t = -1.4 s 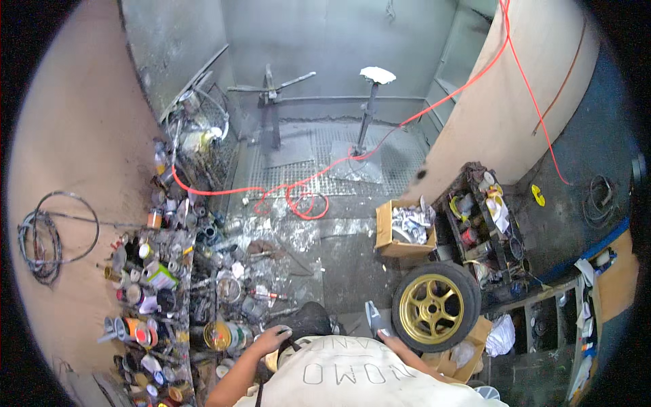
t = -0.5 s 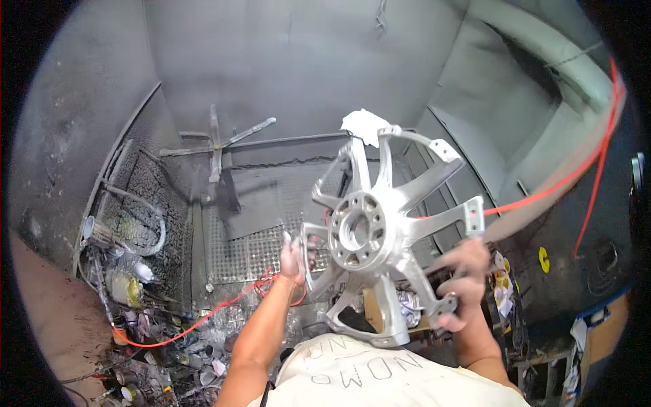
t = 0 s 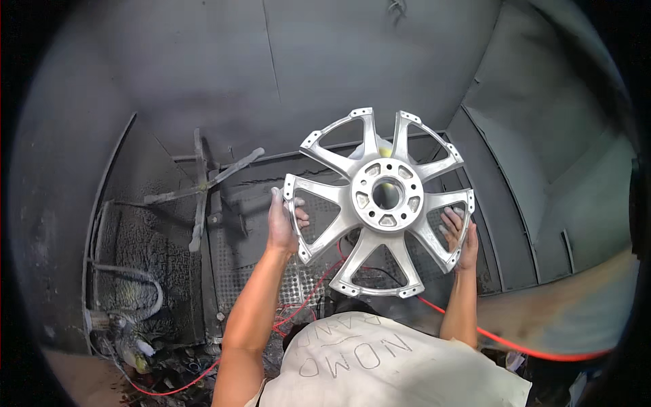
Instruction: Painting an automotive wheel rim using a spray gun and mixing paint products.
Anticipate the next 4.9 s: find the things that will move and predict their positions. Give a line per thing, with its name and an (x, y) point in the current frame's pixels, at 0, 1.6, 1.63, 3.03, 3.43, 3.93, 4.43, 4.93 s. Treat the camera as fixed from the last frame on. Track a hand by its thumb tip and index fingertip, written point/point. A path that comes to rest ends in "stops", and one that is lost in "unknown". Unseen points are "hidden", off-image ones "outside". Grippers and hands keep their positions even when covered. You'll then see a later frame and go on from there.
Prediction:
silver spoked wheel rim: (387, 194) (371, 217) (371, 217) (371, 217) (371, 217) (371, 217) (370, 207) (362, 200)
metal spray gun with cup: (102, 339) (102, 339) (102, 339) (197, 361) (427, 380) outside (468, 357) (480, 343)
red air hose: (290, 317) (290, 317) (290, 317) (253, 358) (308, 358) (364, 328) (369, 309) (368, 308)
left hand: (269, 189)/(295, 188) (189, 397)/(189, 400) (176, 395)/(176, 398) (258, 391)/(249, 373) outside/(315, 406) (354, 307)/(360, 304) (348, 274)/(360, 287) (291, 229)/(295, 239)
right hand: (475, 224)/(458, 209) (355, 306)/(362, 306) (354, 308)/(360, 308) (224, 348)/(228, 323) (414, 331)/(429, 308) (387, 381)/(400, 351) (436, 340)/(450, 320) (413, 353)/(419, 334)

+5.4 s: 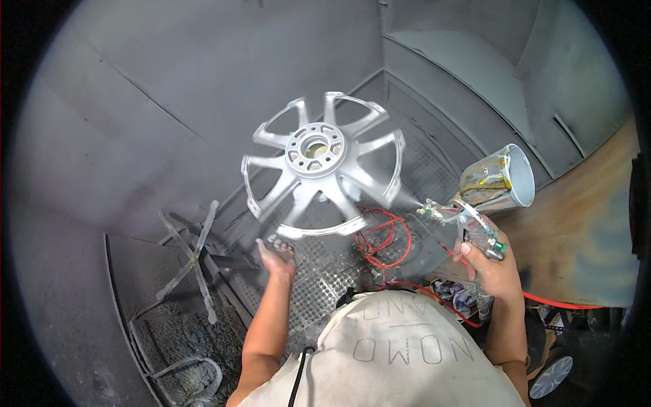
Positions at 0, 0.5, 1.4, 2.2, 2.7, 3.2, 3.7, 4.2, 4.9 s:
silver spoked wheel rim: (316, 152) (313, 155) (312, 152) (326, 141) stops
metal spray gun with cup: (474, 215) (469, 210) (479, 181) (463, 194) (356, 110) (360, 57) (464, 116) (483, 171) (468, 202)
red air hose: (384, 240) (375, 244) (371, 240) (398, 229) (373, 235) (365, 243) (387, 228) (389, 228) (395, 224)
left hand: (255, 238)/(273, 238) (310, 262)/(332, 266) (317, 242)/(335, 248) (397, 267)/(408, 269) (384, 266)/(394, 267) (294, 237)/(321, 235) (387, 248)/(390, 230) (400, 273)/(413, 272) (361, 257)/(357, 245)
right hand: (461, 244)/(459, 224) (455, 238)/(455, 214) (476, 207)/(477, 180) (468, 219)/(458, 198) (350, 139)/(341, 130) (360, 84)/(369, 85) (461, 146)/(455, 126) (480, 211)/(471, 180) (469, 219)/(460, 201)

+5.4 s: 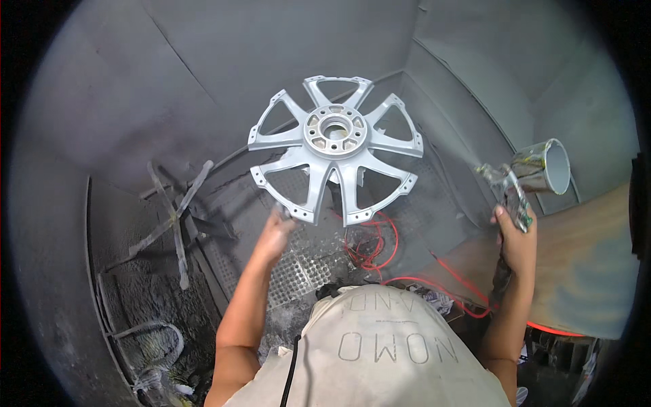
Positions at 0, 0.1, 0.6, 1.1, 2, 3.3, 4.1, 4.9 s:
metal spray gun with cup: (515, 190) (505, 205) (509, 212) (470, 213) (426, 99) (373, 299) (171, 386) (144, 375)
red air hose: (370, 244) (371, 244) (373, 241) (373, 232) (380, 216) (373, 293) (276, 403) (251, 394)
left hand: (295, 225)/(291, 197) (315, 234)/(308, 207) (379, 283)/(391, 284) (373, 263)/(384, 265) (362, 218)/(366, 208) (346, 388)/(343, 386) outside (393, 386)/(396, 384)
right hand: (496, 209)/(501, 191) (489, 228)/(494, 211) (490, 240)/(500, 217) (462, 253)/(461, 235) (424, 141)/(424, 127) (383, 300)/(377, 288) (181, 369)/(178, 362) (130, 360)/(134, 361)

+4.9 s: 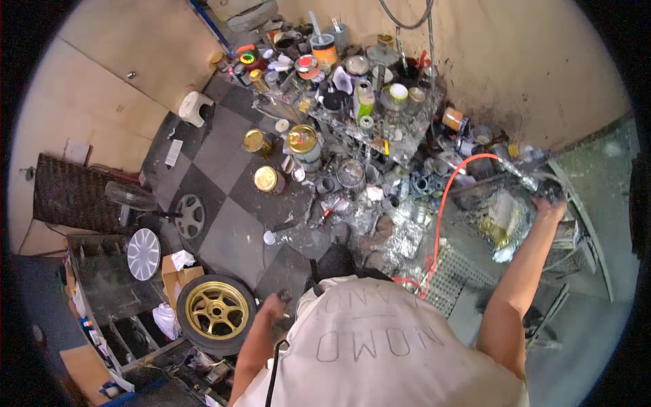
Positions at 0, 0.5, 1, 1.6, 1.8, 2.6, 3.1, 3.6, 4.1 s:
red air hose: (431, 267) (406, 228) stops
orange-labelled tub of grey paint: (323, 50) (323, 50) (325, 47) (328, 37) (338, 43) (317, 225) (247, 238) (225, 229) (200, 200)
flat grey stirring stick: (315, 26) (315, 26) (315, 26) (325, 18) (340, 18) (321, 217) (223, 225) (200, 203) (175, 180)
left hand: (290, 300)/(285, 293) (336, 150)/(334, 141) (336, 55)/(309, 40) (337, 48)/(318, 30) (349, 61)/(328, 33) (317, 248)/(308, 203) (249, 259)/(235, 219) (224, 250)/(218, 214) (203, 213)/(192, 184)
right hand: (561, 191)/(554, 180) (485, 248)/(506, 248) (402, 317)/(415, 309) (403, 304)/(413, 298) (405, 270)/(417, 261) (322, 227)/(324, 218) (234, 231)/(239, 227) (229, 187)/(231, 187) (300, 155)/(308, 157)

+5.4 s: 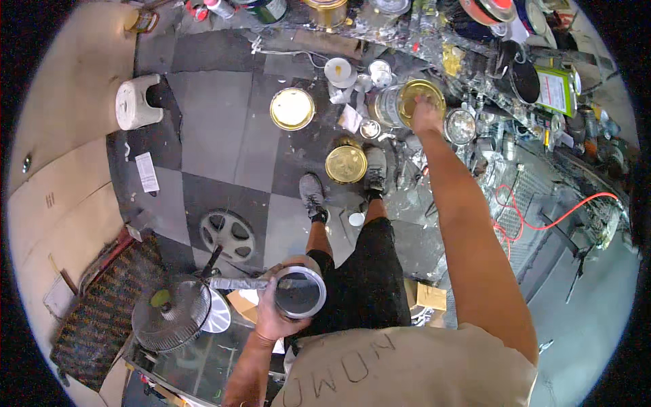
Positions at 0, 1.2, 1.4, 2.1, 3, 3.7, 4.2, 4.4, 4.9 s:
orange-labelled tub of grey paint: (298, 293) (341, 234) (351, 238) (317, 217) (329, 212) (327, 241) (339, 259) (349, 254) (322, 278)
flat grey stirring stick: (244, 284) (326, 197) (356, 210) (324, 190) (333, 186) (283, 235) (291, 245) (322, 230) (344, 320)
green and white Hanscoat can with gold top: (409, 105) (435, 316) (406, 319) (381, 283) (394, 273) (401, 127) (402, 106) stops
left hand: (307, 317)/(271, 276) (338, 260)/(333, 207) (341, 257)/(357, 217) (325, 236)/(327, 194) (338, 234)/(336, 191) (341, 264)/(295, 227) (351, 283)/(318, 247) (349, 280)/(342, 248) (324, 297)/(318, 278)
right hand: (419, 108)/(422, 103) (428, 297)/(450, 276) (393, 295)/(410, 275) (348, 247)/(359, 237) (356, 236)/(367, 226) (393, 138)/(397, 130) (390, 138)/(388, 130) (338, 232)/(325, 197) (332, 327)/(333, 310)

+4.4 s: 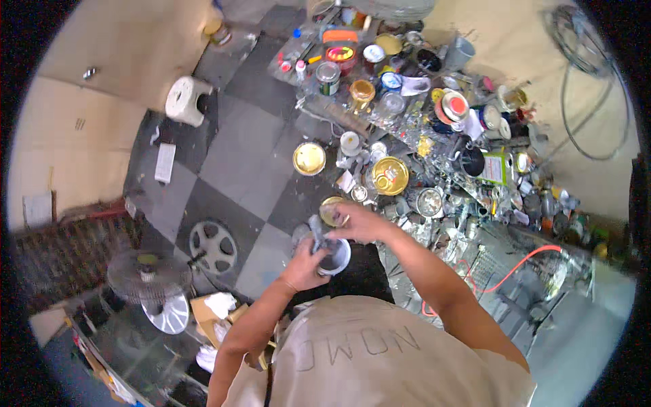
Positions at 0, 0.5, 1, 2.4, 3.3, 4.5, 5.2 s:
metal spray gun with cup: (576, 264) (576, 264) (576, 264) (576, 264) (568, 289) (522, 320) (507, 313)
red air hose: (473, 288) (473, 288) (473, 288) (473, 288) (520, 328) (467, 336) (473, 322)
orange-labelled tub of grey paint: (332, 254) (311, 263) (336, 295) (495, 304) (513, 286) (562, 318) (538, 309)
flat grey stirring stick: (317, 233) (327, 275) (359, 315) (504, 280) (516, 265) (550, 331) (555, 291)
left hand: (326, 277)/(328, 247) (305, 283)/(309, 259) (324, 308)/(338, 287) (482, 315)/(503, 295) (501, 300)/(519, 276) (542, 327)/(552, 332) (522, 317)/(549, 302)
right hand: (332, 228)/(328, 209) (318, 278)/(321, 268) (353, 321)/(356, 312) (559, 291)/(554, 286) (569, 283)/(565, 276) (504, 330)/(514, 316) (490, 327)/(499, 309)

